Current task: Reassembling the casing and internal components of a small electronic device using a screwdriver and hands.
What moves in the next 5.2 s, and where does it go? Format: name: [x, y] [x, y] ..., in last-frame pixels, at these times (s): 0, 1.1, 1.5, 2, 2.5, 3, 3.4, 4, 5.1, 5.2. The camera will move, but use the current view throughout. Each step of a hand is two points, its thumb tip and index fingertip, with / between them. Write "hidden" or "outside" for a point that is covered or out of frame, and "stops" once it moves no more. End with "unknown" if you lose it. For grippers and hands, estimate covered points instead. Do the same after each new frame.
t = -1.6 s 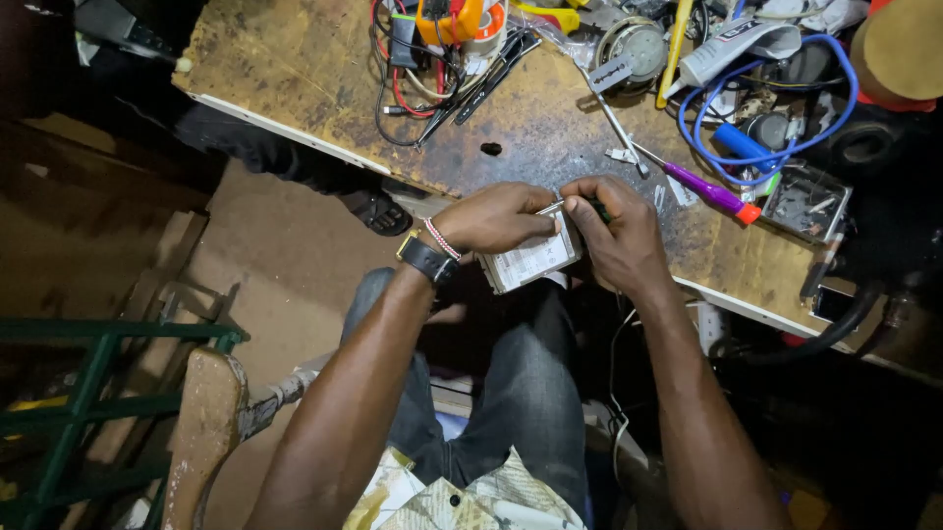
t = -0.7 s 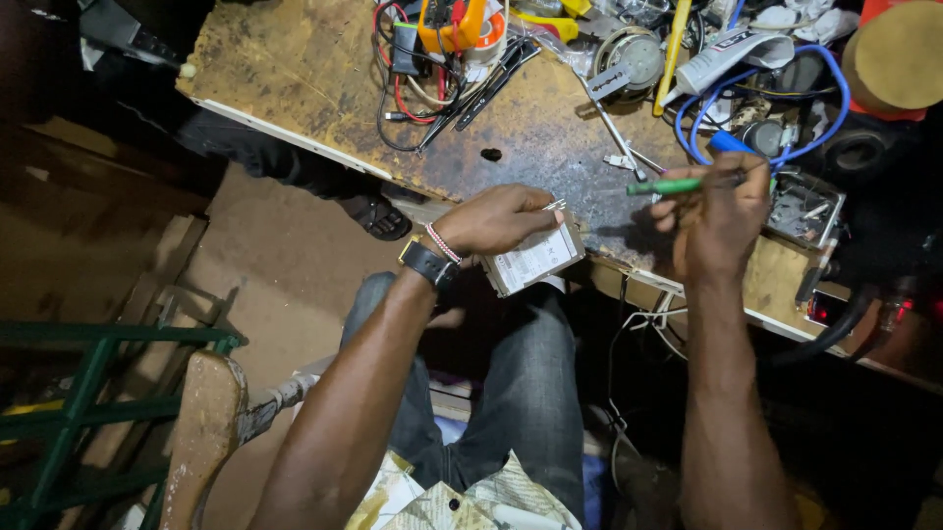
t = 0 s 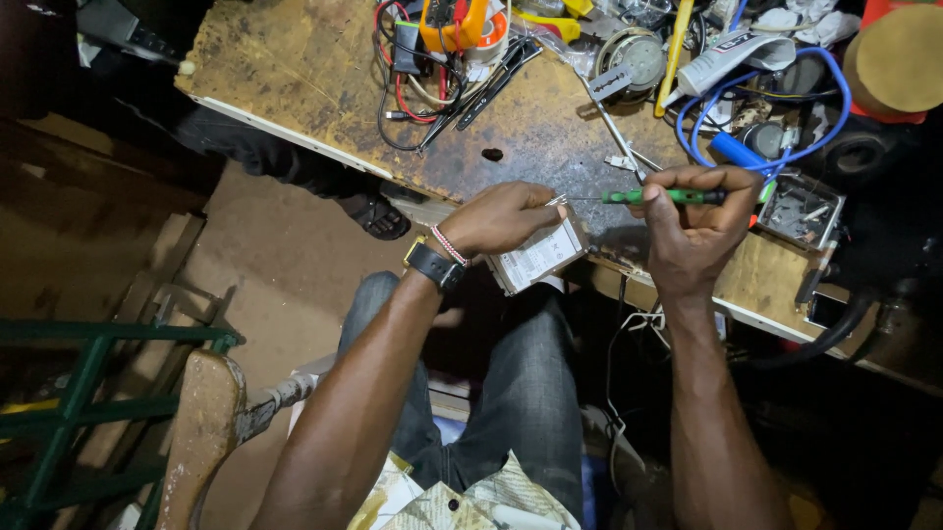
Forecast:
silver laptop hard drive with white label: [538, 249] [536, 245] [541, 226] [548, 208] [539, 195] [539, 188] stops
green-handled screwdriver: [648, 196] [639, 212] [622, 214] [618, 209] [618, 200] stops
left hand: [562, 213]/[545, 231] [562, 208]/[545, 225] [556, 196]/[535, 204] [547, 191]/[532, 196] [538, 189]/[524, 189] [539, 194]/[521, 190] stops
right hand: [654, 180]/[699, 178] [637, 197]/[680, 214] [616, 209]/[652, 225] [614, 206]/[648, 215] [615, 190]/[630, 198] [621, 193]/[637, 196] [622, 191]/[659, 174] [616, 190]/[648, 176] stops

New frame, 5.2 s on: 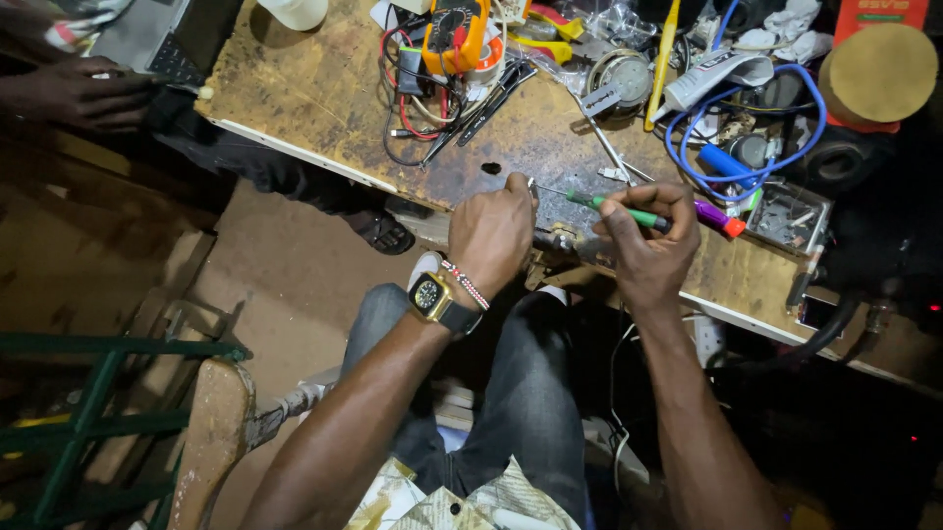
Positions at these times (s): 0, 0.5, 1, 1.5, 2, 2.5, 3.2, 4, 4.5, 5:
silver laptop hard drive with white label: [533, 200] [535, 198] [531, 194] [490, 262] [465, 268] [425, 293] [428, 259] [426, 254] [419, 246] [415, 236]
green-handled screwdriver: [609, 206] [605, 208] [607, 208] [589, 201] [579, 186] stops
left hand: [533, 209]/[516, 209] [535, 202]/[518, 206] [536, 207]/[517, 205] [487, 231]/[483, 251] [467, 267]/[468, 242] [427, 269]/[440, 246] [420, 249]/[428, 224] [414, 254]/[429, 214] [405, 247]/[421, 206] [399, 244]/[416, 199]
right hand: [605, 199]/[633, 194] [600, 199]/[632, 205] [608, 196]/[634, 206] [584, 207]/[599, 199] [580, 198]/[583, 183] [571, 199]/[580, 186] [572, 198]/[583, 189] [575, 198]/[591, 197] stops

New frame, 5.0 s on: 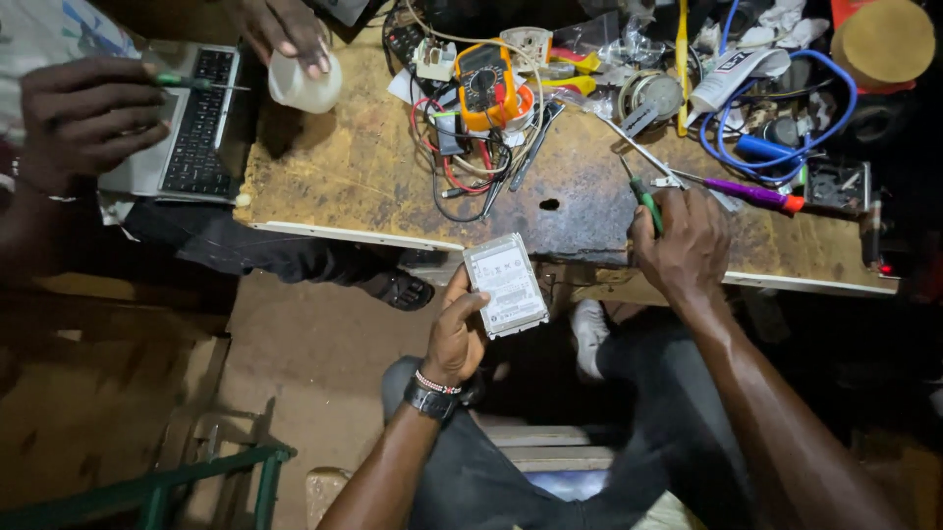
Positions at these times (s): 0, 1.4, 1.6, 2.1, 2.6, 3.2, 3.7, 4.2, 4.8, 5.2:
silver laptop hard drive with white label: [505, 286] [477, 261] [451, 268] [425, 272] [385, 248] [334, 223] [308, 208] stops
left hand: [489, 297]/[488, 249] [470, 269]/[452, 237] [436, 262]/[430, 238] [406, 260]/[442, 240] [367, 248]/[381, 241] [334, 239]/[284, 228] [354, 240]/[311, 245] [421, 263]/[408, 209] [419, 261]/[402, 201] [405, 213]/[406, 205]
right hand: [644, 208]/[659, 206] [646, 211]/[663, 207] [649, 208]/[662, 207] [649, 205]/[663, 207] [653, 208]/[665, 206] [655, 210]/[666, 207] [658, 213]/[676, 219] [656, 214]/[675, 216] stops

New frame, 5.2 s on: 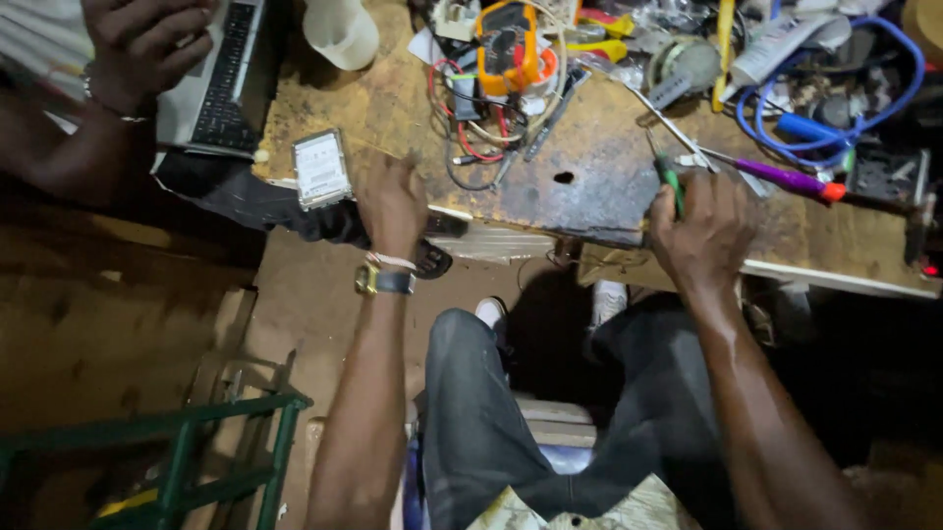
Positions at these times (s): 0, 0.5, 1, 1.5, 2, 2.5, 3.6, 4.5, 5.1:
green-handled screwdriver: [667, 177] [701, 172] [723, 181] [732, 171] [724, 172] [720, 170] [728, 166] stops
left hand: [416, 175]/[416, 167] [614, 158]/[616, 154] [685, 179]/[681, 170] [688, 184]/[688, 168] [687, 185]/[683, 170] [681, 178]/[680, 166] [690, 178]/[690, 179] [692, 182]/[689, 173] [693, 177]/[695, 179]
right hand: [670, 187]/[685, 187] [717, 194]/[709, 186] [694, 192]/[699, 174] [694, 185]/[698, 175] [695, 186]/[696, 178] [690, 188]/[690, 180] [701, 181]/[700, 171] stops

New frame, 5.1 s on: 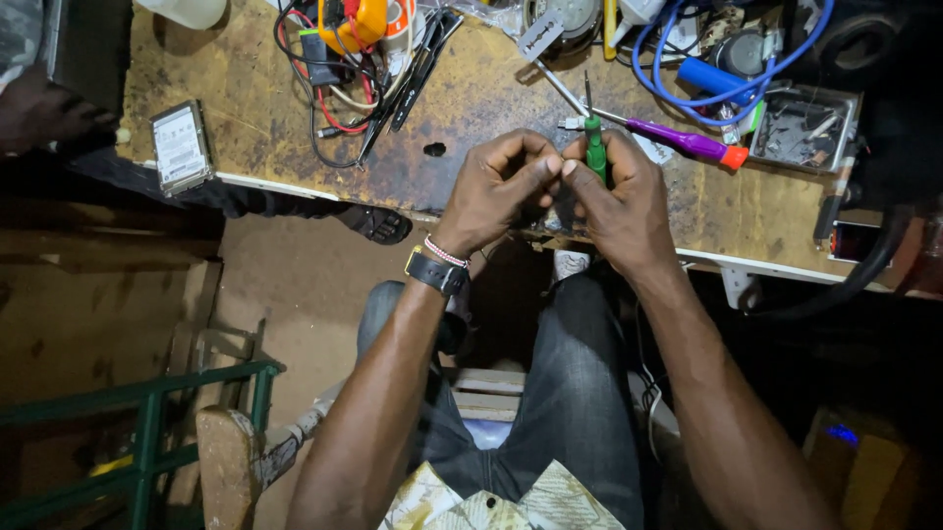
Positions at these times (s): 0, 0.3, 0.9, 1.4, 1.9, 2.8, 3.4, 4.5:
left hand: [557, 159]/[562, 160] [553, 160]/[562, 162] [553, 158]/[561, 163] [553, 160]/[552, 145] [550, 159]/[557, 137] [548, 165]/[547, 150] stops

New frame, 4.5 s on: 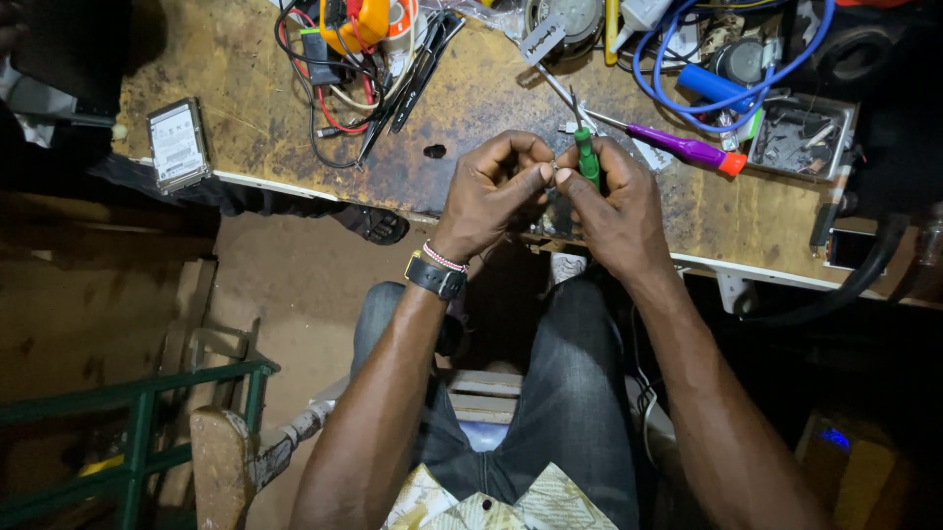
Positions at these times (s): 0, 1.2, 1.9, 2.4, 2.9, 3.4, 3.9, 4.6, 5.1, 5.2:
green-handled screwdriver: [586, 153] [589, 152] [589, 156] [592, 153] [590, 155] [580, 162] [564, 179] [383, 104] stops
left hand: [551, 167]/[550, 154] [548, 164]/[551, 158] [550, 163]/[554, 162] [556, 164]/[559, 148] [555, 164]/[562, 149] [538, 156]/[548, 148] [539, 156]/[548, 147] [465, 139]/[473, 134] [546, 169]/[547, 169] [542, 168]/[543, 175]
right hand: [564, 169]/[561, 162] [565, 165]/[566, 160] [564, 168]/[564, 159] [566, 168]/[563, 162] [562, 170]/[564, 163] [574, 173]/[573, 129] [553, 184]/[564, 143] [561, 169]/[571, 149] [552, 178]/[552, 168] [553, 181]/[553, 171]

